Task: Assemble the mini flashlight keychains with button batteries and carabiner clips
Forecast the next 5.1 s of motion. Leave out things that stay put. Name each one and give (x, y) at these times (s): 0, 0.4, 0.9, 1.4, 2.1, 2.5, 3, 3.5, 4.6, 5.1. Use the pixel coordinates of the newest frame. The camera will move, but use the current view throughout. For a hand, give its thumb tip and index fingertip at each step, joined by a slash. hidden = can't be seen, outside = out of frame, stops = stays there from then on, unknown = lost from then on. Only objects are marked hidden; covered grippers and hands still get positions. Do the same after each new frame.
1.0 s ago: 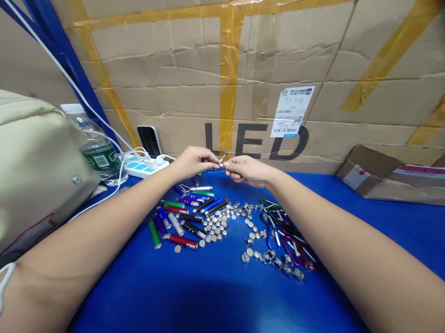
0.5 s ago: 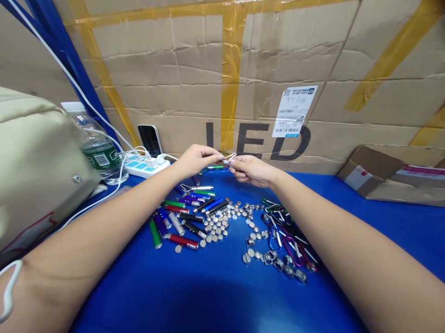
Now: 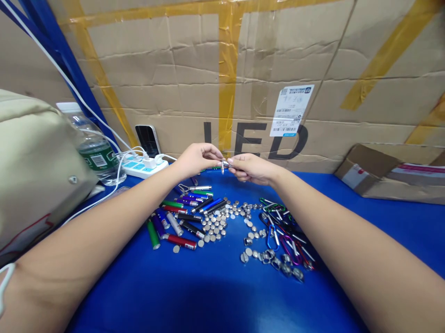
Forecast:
silver mini flashlight: (229, 165) (236, 172) (234, 170) (226, 158) (229, 161) (231, 162) (230, 163) (227, 161) (221, 178) (223, 179)
silver carabiner clip: (222, 166) (227, 177) (228, 172) (218, 160) (222, 167) (225, 167) (222, 166) (216, 160) (216, 164) (215, 167)
left hand: (226, 166)/(222, 159) (226, 172)/(229, 172) (226, 169)/(231, 164) (217, 161)/(216, 156) (224, 168)/(223, 164) (221, 167)/(223, 163) (223, 163)/(219, 159) (219, 156)/(220, 151) (223, 165)/(224, 168) (220, 162)/(222, 165)
right hand: (226, 161)/(233, 169) (230, 167)/(234, 173) (227, 166)/(231, 168) (231, 160)/(234, 161) (230, 151)/(240, 164) (234, 152)/(240, 167) (236, 155)/(239, 168) (233, 157)/(231, 170) (217, 179)/(219, 186) (219, 181)/(220, 187)

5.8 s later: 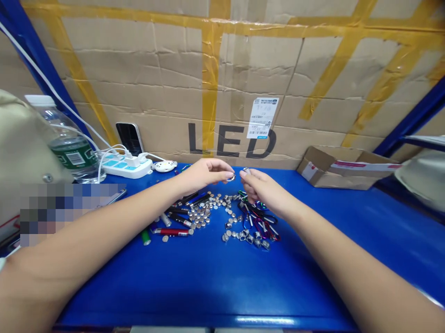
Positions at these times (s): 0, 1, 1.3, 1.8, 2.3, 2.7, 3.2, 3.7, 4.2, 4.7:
silver mini flashlight: (245, 173) (246, 174) (242, 176) (245, 174) (244, 173) (244, 175) (243, 176) (244, 182) (245, 193) (246, 180)
left hand: (234, 176)/(234, 174) (237, 180)/(229, 185) (233, 185)/(224, 190) (231, 184)/(223, 190) (237, 185)/(225, 190) (232, 188)/(226, 187) (231, 184)/(227, 181) (226, 184)/(221, 187) (230, 191)/(224, 190) (241, 194)/(242, 183)
right hand: (238, 172)/(246, 182) (239, 175)/(245, 184) (235, 178)/(243, 188) (237, 174)/(245, 185) (235, 176)/(244, 187) (236, 177)/(245, 187) (235, 179)/(244, 188) (235, 185)/(246, 193) (237, 197)/(249, 203) (238, 181)/(247, 191)

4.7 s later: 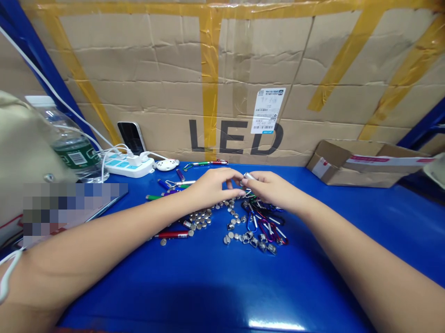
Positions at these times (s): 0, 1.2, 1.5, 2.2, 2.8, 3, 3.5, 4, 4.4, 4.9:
silver mini flashlight: (249, 178) (248, 172) (246, 177) (245, 182) (241, 193) (243, 195) (240, 191) (241, 183) (243, 184) (245, 182)
left hand: (244, 193)/(244, 181) (232, 194)/(235, 192) (234, 199)/(237, 197) (238, 182)/(237, 179) (233, 192)/(237, 194) (232, 196)/(235, 202) (237, 189)/(236, 191) (234, 187)/(220, 194) (229, 191)/(223, 191) (232, 181)/(238, 173)
right hand: (240, 179)/(250, 190) (245, 173)/(254, 183) (242, 178)/(249, 188) (239, 183)/(245, 192) (238, 193)/(243, 205) (241, 196)/(241, 209) (234, 191)/(243, 203) (237, 183)/(249, 196) (239, 183)/(249, 195) (240, 182)/(246, 192)

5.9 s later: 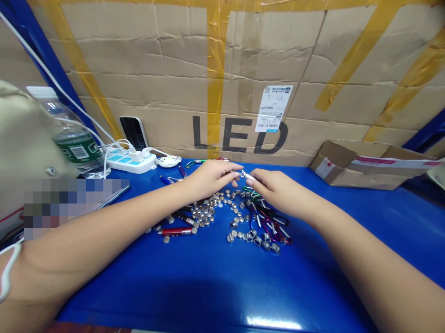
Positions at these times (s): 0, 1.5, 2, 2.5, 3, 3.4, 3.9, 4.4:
silver mini flashlight: (250, 177) (251, 170) (249, 168) (248, 176) (250, 176) (235, 174) (214, 164) (214, 164)
silver carabiner clip: (239, 173) (244, 180) (242, 179) (238, 170) (237, 170) (226, 161) (204, 160) (204, 160)
left hand: (237, 174)/(245, 169) (238, 186)/(233, 180) (236, 186)/(229, 185) (231, 178)/(224, 179) (231, 178)/(227, 180) (225, 163)/(222, 173) (194, 159)/(195, 162) (184, 169)/(188, 167)
right hand: (247, 179)/(252, 189) (243, 170)/(252, 182) (240, 169)/(251, 181) (245, 177)/(252, 183) (244, 178)/(253, 180) (247, 175)/(249, 171) (245, 183)/(246, 175) (242, 186)/(241, 178)

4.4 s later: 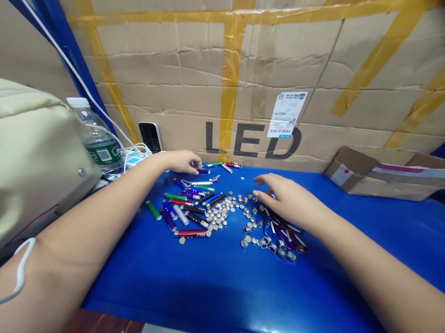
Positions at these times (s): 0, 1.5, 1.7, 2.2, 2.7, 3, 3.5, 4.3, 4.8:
purple mini flashlight: (203, 171) (252, 190) (252, 190) (262, 175) (265, 188) (265, 193) (250, 236) (282, 247) (275, 253)
left hand: (197, 173)/(200, 170) (199, 173)/(200, 173) (199, 173)/(204, 174) (211, 173)/(215, 173) (218, 174)/(218, 174) (255, 178)/(254, 175) (246, 216)/(240, 202) (223, 230)/(222, 225) (223, 235)/(222, 226)
right hand: (256, 191)/(254, 182) (246, 193)/(246, 195) (246, 193)/(245, 195) (260, 179)/(249, 179) (250, 190)/(255, 196) (249, 192)/(257, 201) (237, 213)/(246, 211) (255, 213)/(264, 218) (252, 217)/(262, 224)

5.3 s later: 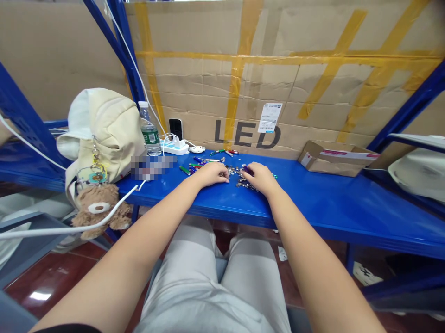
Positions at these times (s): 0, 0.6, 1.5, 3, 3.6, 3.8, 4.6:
left hand: (228, 181)/(227, 179) (227, 177)/(233, 169) (228, 178)/(232, 170) (228, 178)/(230, 175) (225, 179)/(229, 175) (227, 180)/(233, 175) (235, 170)/(236, 168)

